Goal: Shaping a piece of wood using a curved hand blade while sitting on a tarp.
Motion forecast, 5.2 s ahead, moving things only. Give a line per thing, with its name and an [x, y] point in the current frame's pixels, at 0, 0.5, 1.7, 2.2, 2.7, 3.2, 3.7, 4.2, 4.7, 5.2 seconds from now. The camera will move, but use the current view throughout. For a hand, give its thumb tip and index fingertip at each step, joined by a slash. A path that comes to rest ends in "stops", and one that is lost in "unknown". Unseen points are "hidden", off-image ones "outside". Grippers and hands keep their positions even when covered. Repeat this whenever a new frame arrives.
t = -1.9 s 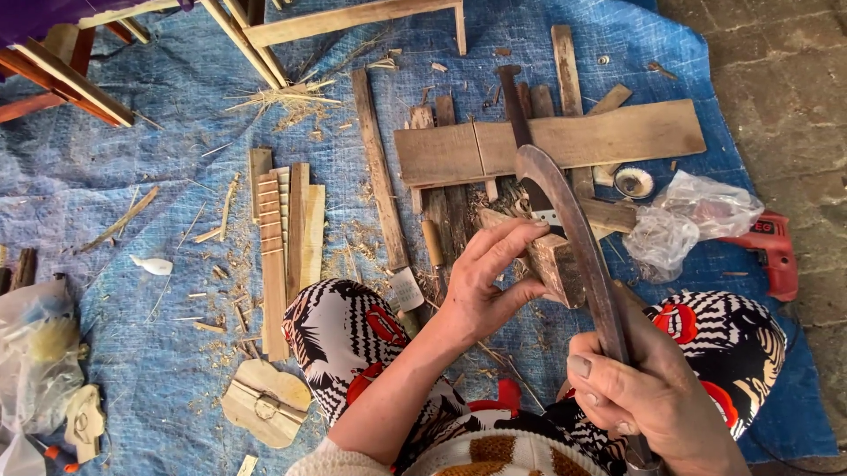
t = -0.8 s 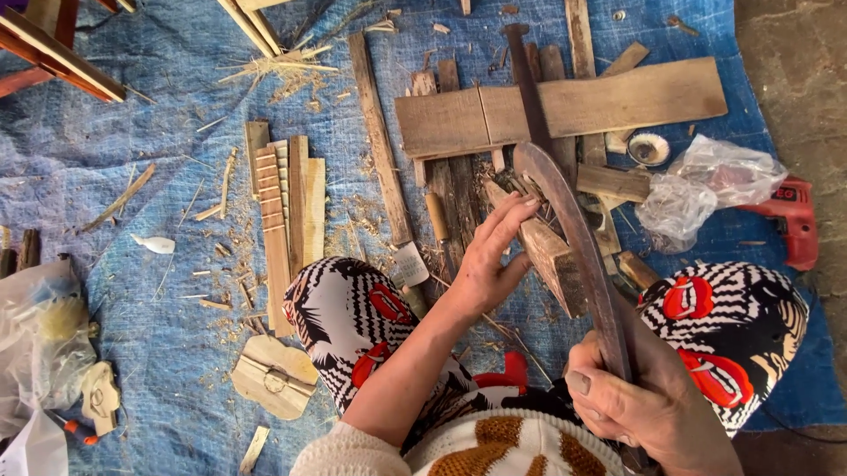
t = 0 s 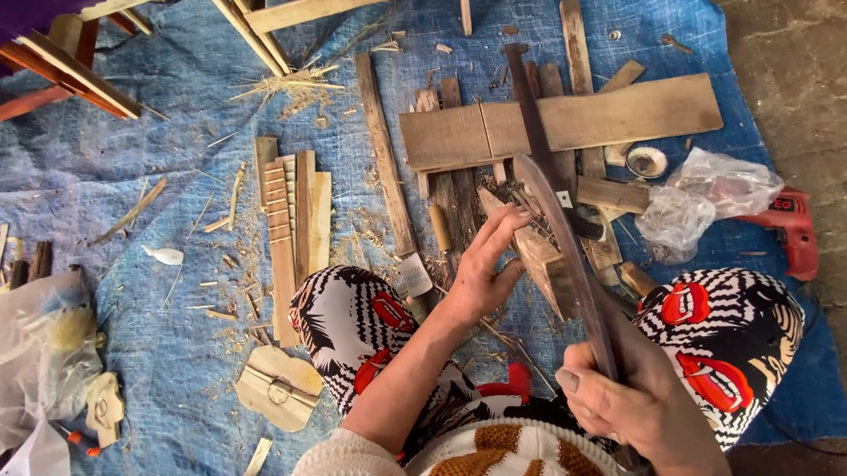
curved hooked hand blade (billhook): [592, 309] [574, 318] [596, 299] [583, 294] [579, 269] [572, 262] [563, 269] [567, 274] [579, 274] [589, 283]
weathered wooden plank piece: [537, 257] [526, 254] [534, 248] [532, 241] [525, 230] [521, 227] [519, 226] [518, 218] [526, 221] [531, 216]
left hand: [517, 268]/[525, 218] [508, 264]/[517, 216] [507, 260]/[517, 207] [505, 259]/[516, 202] [502, 254]/[511, 196] [500, 252]/[506, 194] [497, 243]/[497, 185] [494, 237]/[496, 186] [499, 239]/[501, 188] [502, 239]/[507, 188]
right hand: [577, 392]/[564, 288] [552, 378]/[548, 277] [570, 354]/[560, 238] [562, 349]/[547, 250] [562, 336]/[539, 257] [555, 332]/[536, 248] [547, 337]/[525, 244] [555, 340]/[540, 294] [561, 336]/[545, 290] [568, 342]/[551, 276]

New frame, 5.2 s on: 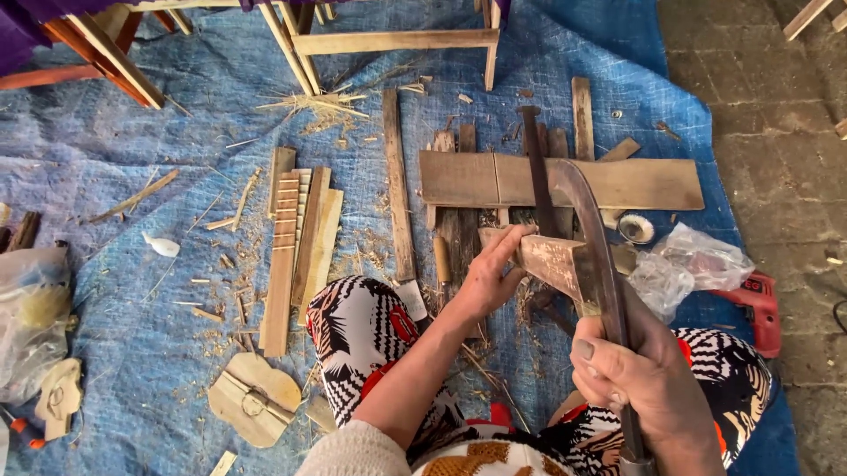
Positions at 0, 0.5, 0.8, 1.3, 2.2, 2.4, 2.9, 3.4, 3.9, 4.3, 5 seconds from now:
curved hooked hand blade (billhook): [611, 309] [614, 324] [619, 327] [621, 330] [629, 327] [634, 325] [561, 366] [593, 321] [590, 320] [594, 309] [452, 269]
weathered wooden plank piece: [547, 260] [546, 271] [546, 270] [549, 271] [551, 274] [554, 272] [543, 282] [489, 216] [483, 193] [488, 174] [460, 197]
left hand: [517, 279]/[529, 232] [522, 284]/[532, 237] [518, 286]/[533, 237] [523, 288]/[535, 242] [525, 290]/[535, 244] [524, 290]/[533, 245] [510, 286]/[524, 242] [499, 254]/[479, 190] [483, 213]/[467, 147] [467, 176]/[446, 123] [422, 222]/[396, 184]
right hand: [589, 359]/[577, 301] [591, 367]/[580, 292] [592, 369]/[581, 287] [594, 371]/[585, 306] [603, 368]/[592, 277] [611, 376]/[597, 274] [539, 340]/[545, 336] [569, 319]/[560, 279] [572, 314]/[559, 302] [608, 314]/[559, 284] [449, 305]/[447, 299]

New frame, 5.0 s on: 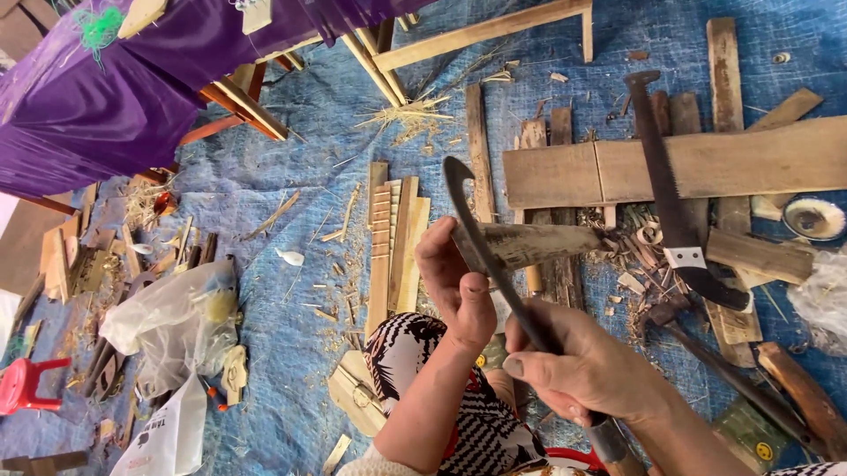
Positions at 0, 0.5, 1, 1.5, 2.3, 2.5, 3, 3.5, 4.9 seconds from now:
curved hooked hand blade (billhook): [527, 321] [521, 318] [527, 313] [511, 323] [527, 316] [554, 316] [611, 339] [637, 388] [653, 309]
weathered wooden plank piece: [529, 243] [524, 238] [521, 237] [526, 237] [543, 240] [549, 239] [564, 255] [572, 269] [595, 230]
left hand: [473, 284]/[453, 226] [470, 280]/[446, 226] [484, 287]/[460, 229] [479, 290]/[450, 235] [500, 287]/[472, 232] [529, 290]/[499, 226] [595, 274]/[595, 243] [597, 284]/[594, 240] [585, 259]/[566, 194]
right hand: [519, 370]/[519, 357] [517, 370]/[507, 292] [521, 370]/[515, 253] [508, 376]/[490, 263] [523, 366]/[516, 247] [544, 360]/[523, 237] [595, 394]/[578, 245] [607, 423]/[599, 266] [609, 314]/[606, 274]

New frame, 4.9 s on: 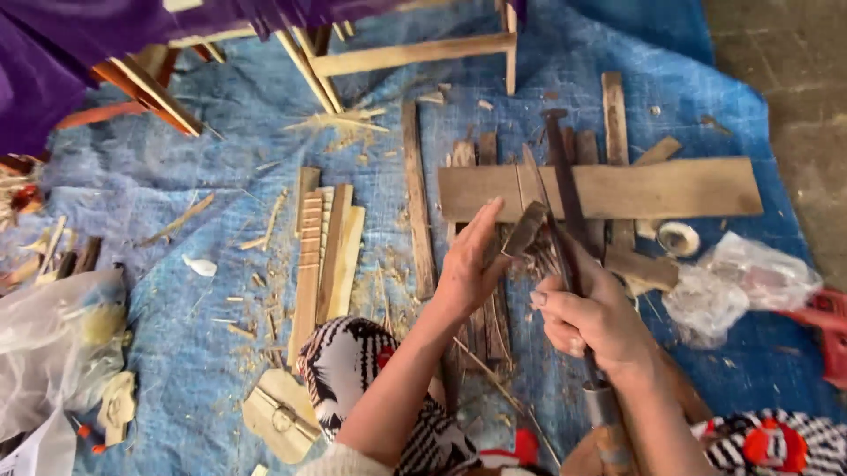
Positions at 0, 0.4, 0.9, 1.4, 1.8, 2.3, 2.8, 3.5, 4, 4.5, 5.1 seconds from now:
curved hooked hand blade (billhook): [572, 291] [540, 304] [486, 295] [480, 295] [468, 303] [487, 309] [543, 322] [560, 322] [551, 306] [561, 288] [510, 306]
weathered wooden plank piece: [524, 231] [482, 231] [478, 226] [477, 226] [478, 224] [490, 230] [509, 236] [499, 227] [512, 228] [520, 242] [486, 232]
left hand: [516, 258]/[501, 200] [500, 283]/[475, 183] [441, 244]/[427, 209] [430, 249]/[418, 216] [431, 250]/[418, 214] [452, 248]/[437, 217] [504, 264]/[511, 230] [511, 263]/[516, 228] [520, 258]/[506, 203] [522, 267]/[498, 201] [484, 270]/[446, 209]
right hand: [539, 297]/[535, 265] [509, 296]/[504, 258] [473, 322]/[465, 308] [471, 330]/[463, 317] [458, 332]/[457, 322] [474, 329]/[472, 277] [528, 358]/[509, 236] [535, 354]/[525, 230] [523, 342]/[514, 237] [535, 301]/[536, 268] [493, 327]/[492, 318]

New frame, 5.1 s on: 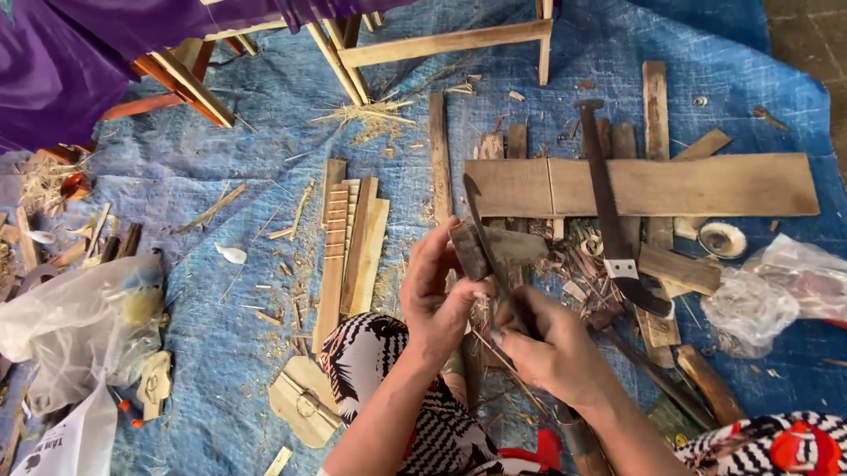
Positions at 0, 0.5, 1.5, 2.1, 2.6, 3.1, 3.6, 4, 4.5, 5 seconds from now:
curved hooked hand blade (billhook): [520, 324] [504, 335] [521, 328] [485, 342] [503, 333] [543, 317] [576, 385] [574, 409] [602, 419] [635, 401]
weathered wooden plank piece: [496, 249] [486, 250] [475, 257] [466, 264] [459, 267] [442, 251] [459, 185] [403, 171] [404, 177] [409, 197]
left hand: [493, 289]/[455, 222] [477, 293]/[439, 226] [466, 295]/[431, 234] [457, 292]/[419, 230] [461, 291]/[420, 233] [452, 285]/[415, 225] [457, 185]/[423, 126] [316, 140]/[372, 104] [309, 124]/[356, 110] [316, 145]/[356, 122]
right hand: [501, 346]/[500, 335] [483, 362]/[486, 353] [495, 341]/[500, 343] [468, 364]/[474, 356] [478, 345]/[486, 336] [524, 321]/[527, 321] [557, 386]/[570, 374] [559, 401]/[577, 390] [583, 411]/[595, 387] [624, 383]/[619, 387]

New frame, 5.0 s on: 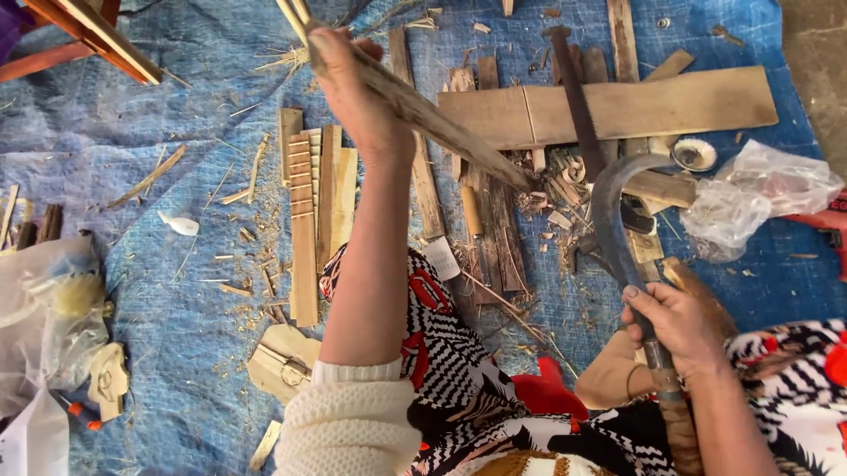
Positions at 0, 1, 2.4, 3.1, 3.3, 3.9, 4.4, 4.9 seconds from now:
curved hooked hand blade (billhook): [641, 311] [637, 271] [509, 222] [530, 220] [534, 223] [528, 217] [579, 169] [517, 179]
weathered wooden plank piece: [423, 112] [502, 112] [560, 142] [574, 131] [563, 132] [565, 131] [534, 130] [553, 130]
left hand: [320, 46]/[353, 28] [374, 68]/[425, 58] [443, 121]/[458, 107] [457, 103]/[499, 97] [449, 97]/[473, 76] [469, 99]/[498, 75] [467, 86]/[485, 60] [454, 84]/[480, 54]
right hand: [629, 296]/[623, 301] [615, 277]/[622, 283] [503, 254]/[506, 252] [525, 259]/[535, 255] [531, 252]/[539, 250] [524, 255]/[535, 251] [606, 248]/[572, 230] [498, 186]/[487, 91]

